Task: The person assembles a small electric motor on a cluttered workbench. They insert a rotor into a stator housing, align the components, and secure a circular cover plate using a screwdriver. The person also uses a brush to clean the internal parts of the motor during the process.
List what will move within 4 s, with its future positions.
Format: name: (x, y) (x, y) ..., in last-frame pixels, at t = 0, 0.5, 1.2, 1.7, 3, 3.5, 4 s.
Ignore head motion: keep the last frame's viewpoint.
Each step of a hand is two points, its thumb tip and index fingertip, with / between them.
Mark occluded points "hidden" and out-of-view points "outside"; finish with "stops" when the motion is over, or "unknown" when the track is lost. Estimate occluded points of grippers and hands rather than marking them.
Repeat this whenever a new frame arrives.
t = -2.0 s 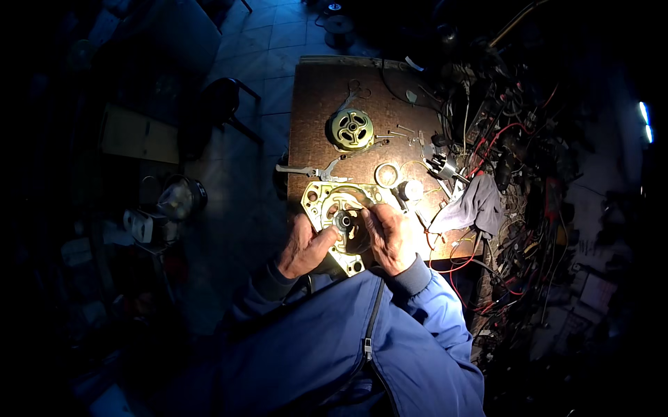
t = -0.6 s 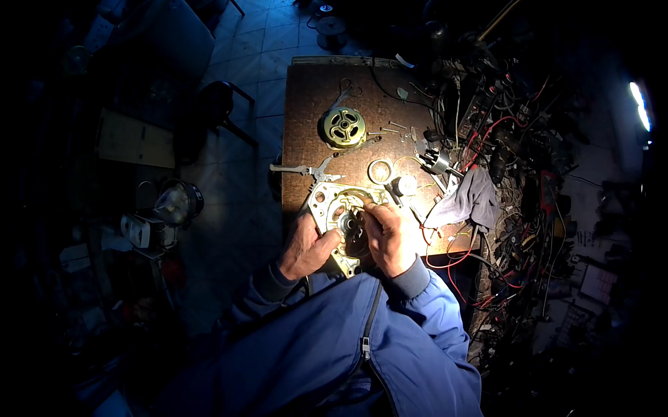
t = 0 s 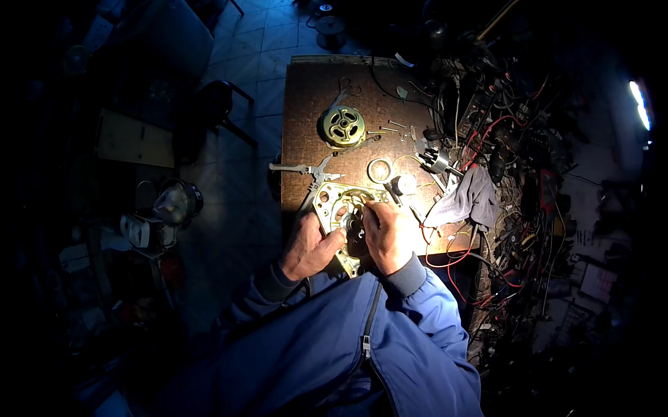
gold triangular motor housing: (348, 221) (347, 220) (350, 219) (354, 220) (339, 205) (332, 203) (330, 200)
white-sleeved lead wire: hidden hidden hidden (365, 204) (349, 175) (346, 169) (340, 198)
left hand: (341, 232)/(345, 210) (343, 232)/(345, 212) (350, 234)/(348, 217) (342, 226)/(347, 208) (325, 206)/(330, 179) (324, 205)/(332, 177) (315, 202)/(332, 177)
right hand: (366, 212)/(367, 206) (366, 209)/(367, 208) (362, 200)/(368, 203) (370, 221)/(370, 217) (349, 190)/(351, 196) (342, 185)/(341, 189) (343, 171)/(357, 181)

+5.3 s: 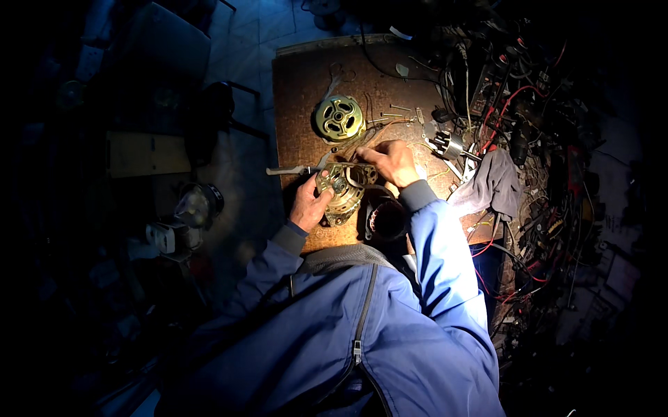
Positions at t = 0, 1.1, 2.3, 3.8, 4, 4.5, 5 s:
gold triangular motor housing: (342, 189) (338, 189) (343, 189) (352, 188) (369, 205) (375, 205) (375, 205)
stator with copper windings: (387, 219) (387, 219) (387, 219) (390, 226) (407, 232) (416, 226) (401, 234)
left hand: (330, 190)/(331, 175) (328, 188)/(330, 174) (338, 164)/(335, 159) (339, 171)/(340, 167) (356, 194)/(356, 189) (403, 232)/(409, 226) (392, 226)/(405, 221)
right hand: (359, 152)/(380, 167) (351, 152)/(358, 149) (348, 148)/(355, 152) (400, 236)/(416, 225) (418, 241)/(441, 236) (403, 231)/(437, 221) (413, 239)/(447, 213)

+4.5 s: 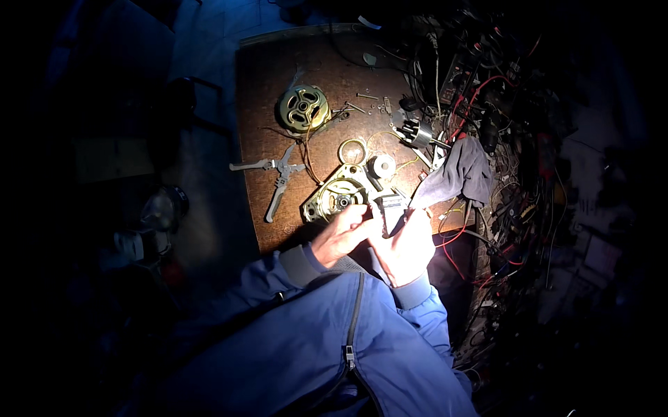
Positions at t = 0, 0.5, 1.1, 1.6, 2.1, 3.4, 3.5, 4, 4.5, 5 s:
stator with copper windings: (388, 215) (373, 224) (374, 230) (371, 229) (373, 228) (382, 232) (381, 232) (383, 226) (378, 218) (375, 217)
white-sleeved lead wire: (312, 170) (312, 170) (297, 165) (295, 160) (286, 165) (312, 215) (312, 216) (261, 208) (285, 199) (308, 191)
left hand: (374, 222)/(379, 216) (362, 216)/(375, 211) (314, 192)/(324, 175) (319, 191)/(317, 187) (320, 191)/(322, 184) (322, 208)/(322, 219) (324, 211)/(322, 220) (313, 204)/(312, 203) (312, 196)/(306, 192) (313, 194)/(309, 198)
right hand: (374, 221)/(409, 208) (385, 229)/(418, 201) (366, 245)/(381, 207) (359, 255)/(385, 207) (365, 254)/(386, 204) (386, 240)/(386, 201) (387, 241)/(386, 202) (377, 242)/(395, 201) (371, 244)/(393, 195) (369, 246)/(384, 193)

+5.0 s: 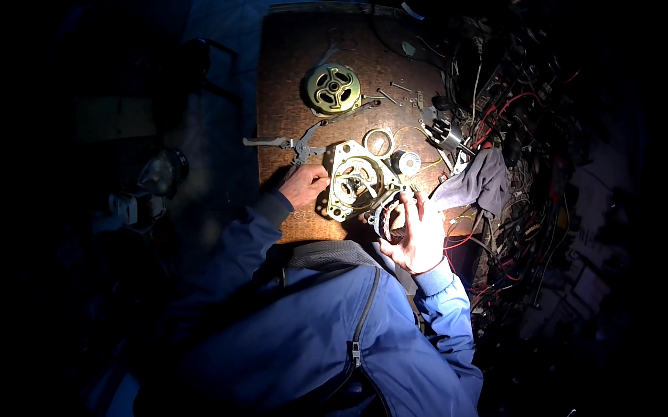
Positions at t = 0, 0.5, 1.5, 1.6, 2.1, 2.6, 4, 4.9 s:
gold triangular motor housing: (357, 181) (364, 180) (364, 178) (364, 178) (359, 186) (364, 192) stops
stator with copper windings: (395, 217) (394, 206) (382, 196) (382, 196) (376, 200) (372, 201) stops
white-sleeved lead wire: (326, 178) (325, 174) hidden hidden hidden hidden (312, 163) (312, 163)
left hand: (329, 180)/(323, 184) (338, 177)/(336, 171) (340, 172)/(348, 158) (341, 172)/(350, 159) (338, 181)/(346, 170) (343, 193)/(350, 175) (328, 191)/(330, 174) (341, 216)/(342, 209)
right hand: (381, 244)/(406, 193) (392, 235)/(398, 186) (383, 225)/(384, 172) (382, 224)/(383, 171) (376, 226)/(380, 175) (370, 226)/(377, 177) (370, 224)/(378, 174) (363, 227)/(378, 173)

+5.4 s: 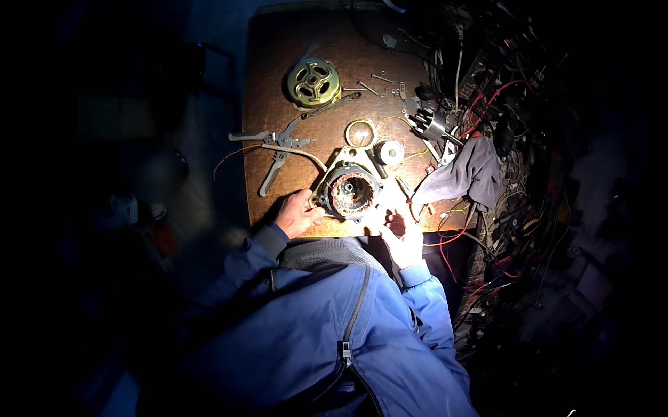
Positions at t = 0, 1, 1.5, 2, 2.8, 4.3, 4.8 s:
gold triangular motor housing: (352, 188) (344, 181) (344, 183) (347, 182) (354, 183) (348, 196) (339, 215)
stator with copper windings: (351, 193) (345, 191) (345, 191) (347, 190) (356, 188) (345, 205) (339, 222)
silver rotor with shaft: (430, 125) (430, 125) (430, 125) (423, 118) (440, 190) (427, 171) (427, 171)
left hand: (323, 212)/(319, 205) (329, 198)/(321, 184) (330, 196)/(323, 183) (332, 197)/(324, 184) (343, 194)/(328, 183) (332, 212)/(321, 196) (331, 227)/(313, 205)
right hand: (378, 229)/(392, 208) (452, 151)/(459, 136) (456, 145)/(456, 137) (453, 131)/(458, 131) (471, 189)/(476, 187) (529, 57)/(525, 66) outside

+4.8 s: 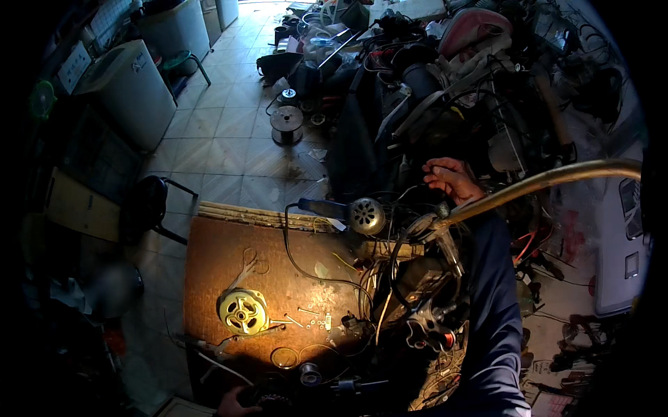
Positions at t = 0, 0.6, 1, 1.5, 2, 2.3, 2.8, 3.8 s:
gold triangular motor housing: (271, 398) (275, 396) (273, 397) (272, 397) (279, 388) stops
stator with copper windings: (271, 403) (274, 402) (270, 395) (272, 401) (280, 395) stops
small oil bottle with green nozzle: hidden hidden (396, 180) (458, 176) (478, 322) (348, 415) outside (285, 408)
left hand: (264, 409)/(249, 385) (263, 412)/(243, 390) (264, 410)/(246, 389) (267, 412)/(253, 391) (268, 398)/(261, 385) (267, 394)/(265, 389) (269, 398)/(268, 388) (271, 398)/(265, 387)
right hand: (437, 166)/(425, 158) (391, 169)/(409, 168) (392, 172)/(406, 170) (449, 169)/(448, 167) (480, 320)/(473, 317) outside/(358, 410) outside/(296, 415) (283, 415)/(292, 406)

